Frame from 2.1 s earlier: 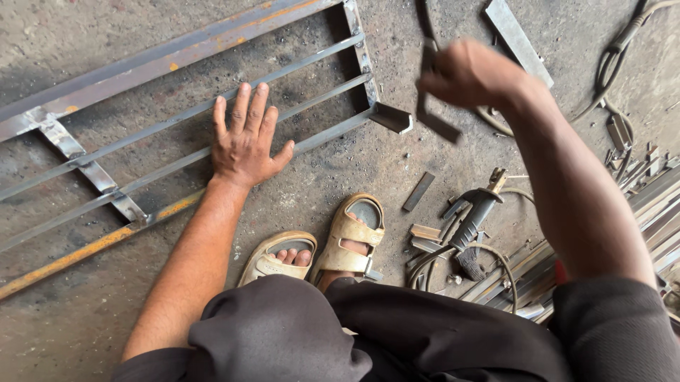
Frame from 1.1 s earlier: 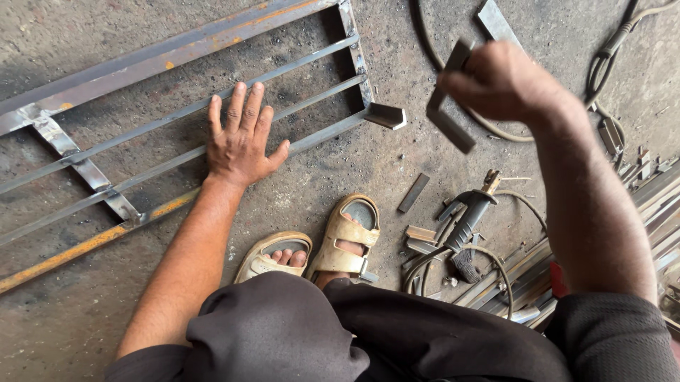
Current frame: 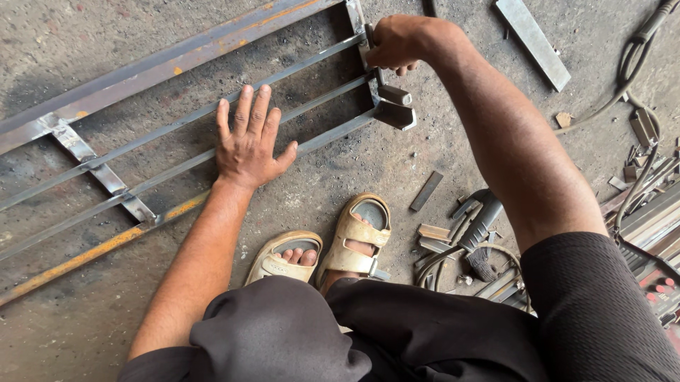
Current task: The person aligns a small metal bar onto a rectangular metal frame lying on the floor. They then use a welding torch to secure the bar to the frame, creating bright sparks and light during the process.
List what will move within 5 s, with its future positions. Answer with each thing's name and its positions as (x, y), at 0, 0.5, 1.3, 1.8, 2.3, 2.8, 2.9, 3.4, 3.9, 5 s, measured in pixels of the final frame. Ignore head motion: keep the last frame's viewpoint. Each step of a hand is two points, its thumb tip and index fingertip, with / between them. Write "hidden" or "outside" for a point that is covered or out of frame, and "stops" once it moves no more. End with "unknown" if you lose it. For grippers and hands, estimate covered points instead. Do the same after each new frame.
L-shaped metal try square: (385, 89) (385, 93) (383, 93) (387, 93) (385, 91) (384, 92) (383, 93) (384, 95) (384, 95) (437, 181)
left hand: (293, 144)/(275, 110) (292, 144)/(274, 110) (291, 142)/(272, 110) (291, 145)/(273, 111) (290, 144)/(272, 111) (290, 143)/(271, 109) (290, 144)/(272, 110) (288, 142)/(270, 109) (287, 142)/(270, 108) (260, 236)/(265, 218)
right hand: (373, 56)/(384, 66) (375, 64)/(387, 73) (373, 62)/(381, 68) (379, 61)/(391, 72) (376, 60)/(387, 67) (373, 59)/(384, 68) (374, 60)/(385, 68) (374, 63)/(386, 71) (372, 63)/(384, 66) (455, 195)/(443, 198)

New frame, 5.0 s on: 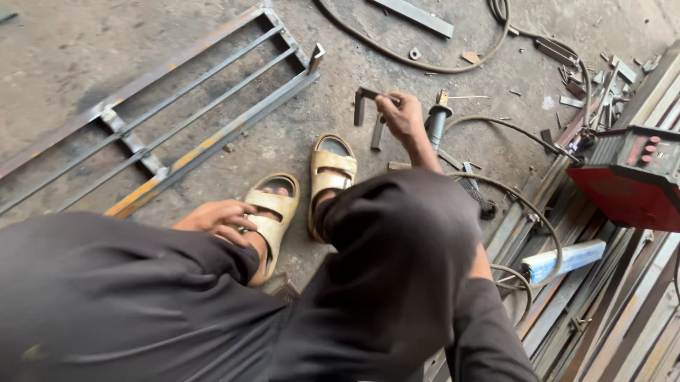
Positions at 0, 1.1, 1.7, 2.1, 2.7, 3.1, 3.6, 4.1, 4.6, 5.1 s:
L-shaped metal try square: (363, 97) (347, 87) (338, 83) (338, 81) (328, 25) outside (291, 55) (293, 54) (318, 2) (341, 50)
left hand: (253, 184)/(258, 181) (285, 27)/(287, 20) (317, 57)/(306, 59) (312, 39)/(301, 46) (315, 6)/outside (264, 18)/(260, 28) (270, 52)/(284, 50) (272, 50)/(281, 49) (331, 22)/(328, 30) (328, 19)/(326, 9)
right hand: (380, 97)/(379, 108) (357, 106)/(349, 113) (344, 99)/(337, 104) (348, 98)/(341, 104) (346, 29)/(329, 47) (376, 84)/(384, 85) (357, 79)/(367, 75) (357, 75)/(366, 70) (311, 58)/(326, 30) (340, 27)/(333, 42)

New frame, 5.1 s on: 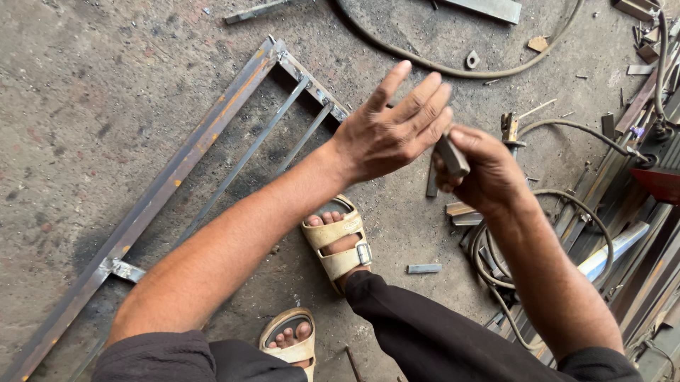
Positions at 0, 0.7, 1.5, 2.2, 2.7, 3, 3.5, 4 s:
L-shaped metal try square: (450, 155) (349, 91) (360, 110) (355, 114) stops
left hand: (442, 125)/(440, 110) (318, 87)/(330, 88) (331, 103)/(340, 103) stops
right hand: (454, 129)/(435, 135) (470, 126)/(435, 132) (463, 128)/(434, 133) (413, 139)/(404, 130) (366, 144)/(383, 109) (367, 143)/(375, 125) (365, 145)/(376, 119) (366, 145)/(378, 119)

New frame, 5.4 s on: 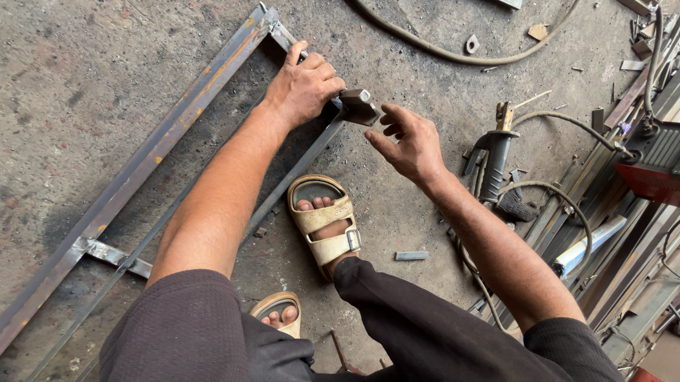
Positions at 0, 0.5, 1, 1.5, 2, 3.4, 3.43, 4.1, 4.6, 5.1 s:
L-shaped metal try square: (353, 97) (354, 97) (354, 97) (353, 97) (353, 98) (355, 97) (356, 97) (351, 97) (351, 92) (335, 68)
black welding electrode holder with rod: (497, 150) (497, 150) (497, 150) (497, 150) (497, 150) (504, 136) (506, 138) (503, 140) (499, 137) (530, 168)
left hand: (330, 89)/(337, 87) (331, 90)/(338, 87) (331, 89)/(339, 88) (331, 89)/(338, 86) (330, 89)/(338, 87) (332, 84)/(341, 85) (333, 83)/(342, 84) (328, 86)/(337, 86) (326, 83)/(334, 82) (321, 73)/(326, 71)
right hand: (368, 136)/(383, 105) (373, 131)/(379, 110) (371, 129)/(377, 107) (371, 130)/(378, 106) (371, 128)/(378, 108) (473, 133)/(509, 122) (476, 135)/(513, 124) (479, 151)/(523, 138) (476, 149)/(522, 134) (511, 171)/(533, 166)

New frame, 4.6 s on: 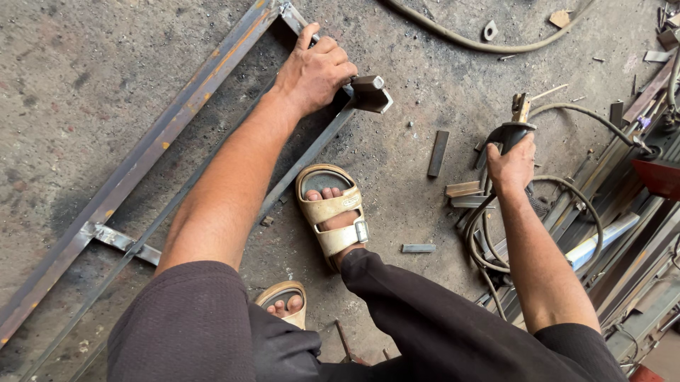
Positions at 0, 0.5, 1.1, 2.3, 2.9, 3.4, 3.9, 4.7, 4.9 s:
L-shaped metal try square: (365, 83) (351, 58) (233, 41) (217, 38) hidden hidden (191, 35) (201, 40) (204, 41)
black welding electrode holder with rod: (513, 136) (544, 168) (429, 213) (398, 202) (398, 213) (394, 211) (385, 205) (390, 205) (385, 201)
left hand: (341, 73)/(349, 73) (337, 62)/(341, 60) (230, 65)/(222, 57) (217, 65)/(211, 55) unknown
right hand: (489, 147)/(537, 134) (523, 171)/(546, 166) (420, 237)/(424, 212) (389, 220)/(395, 196) (386, 238)/(393, 206) (380, 236)/(390, 204) (370, 229)/(386, 205) (374, 219)/(384, 185) (371, 217)/(379, 190)

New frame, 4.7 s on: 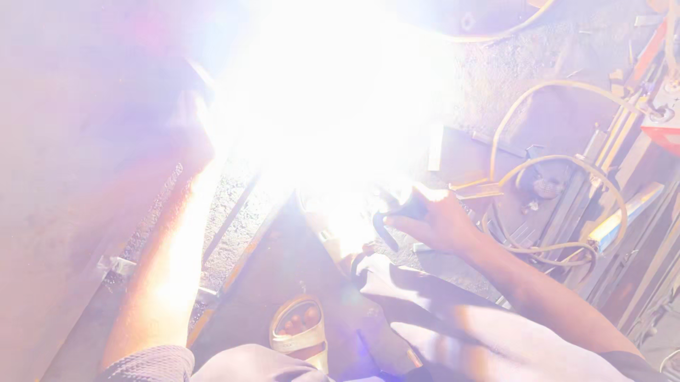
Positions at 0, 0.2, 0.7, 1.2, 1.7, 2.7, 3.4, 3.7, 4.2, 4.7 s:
L-shaped metal try square: (200, 81) (202, 81) (200, 81) (201, 82) (202, 82) (197, 77) (206, 96) (45, 81) (307, 111) (306, 89)
black welding electrode holder with rod: (402, 204) (397, 200) (398, 207) (398, 208) (397, 208) (483, 138) (486, 132) (479, 130) (482, 129) (494, 119)
left hand: (221, 99)/(205, 100) (219, 98)/(203, 102) (219, 98)/(201, 100) (217, 97)/(202, 102) (218, 98)/(203, 103) (212, 99)/(205, 104) (239, 121)/(229, 117) (101, 112)/(103, 102) (308, 146)/(293, 122) (309, 101)/(300, 94)
right hand: (389, 220)/(393, 186) (386, 219)/(389, 191) (389, 231)/(404, 206) (388, 228)/(403, 206) (388, 228)/(408, 206) (473, 158)/(498, 138) (473, 155)/(497, 142) (469, 152)/(493, 139) (471, 148)/(487, 144) (477, 140)/(500, 131)

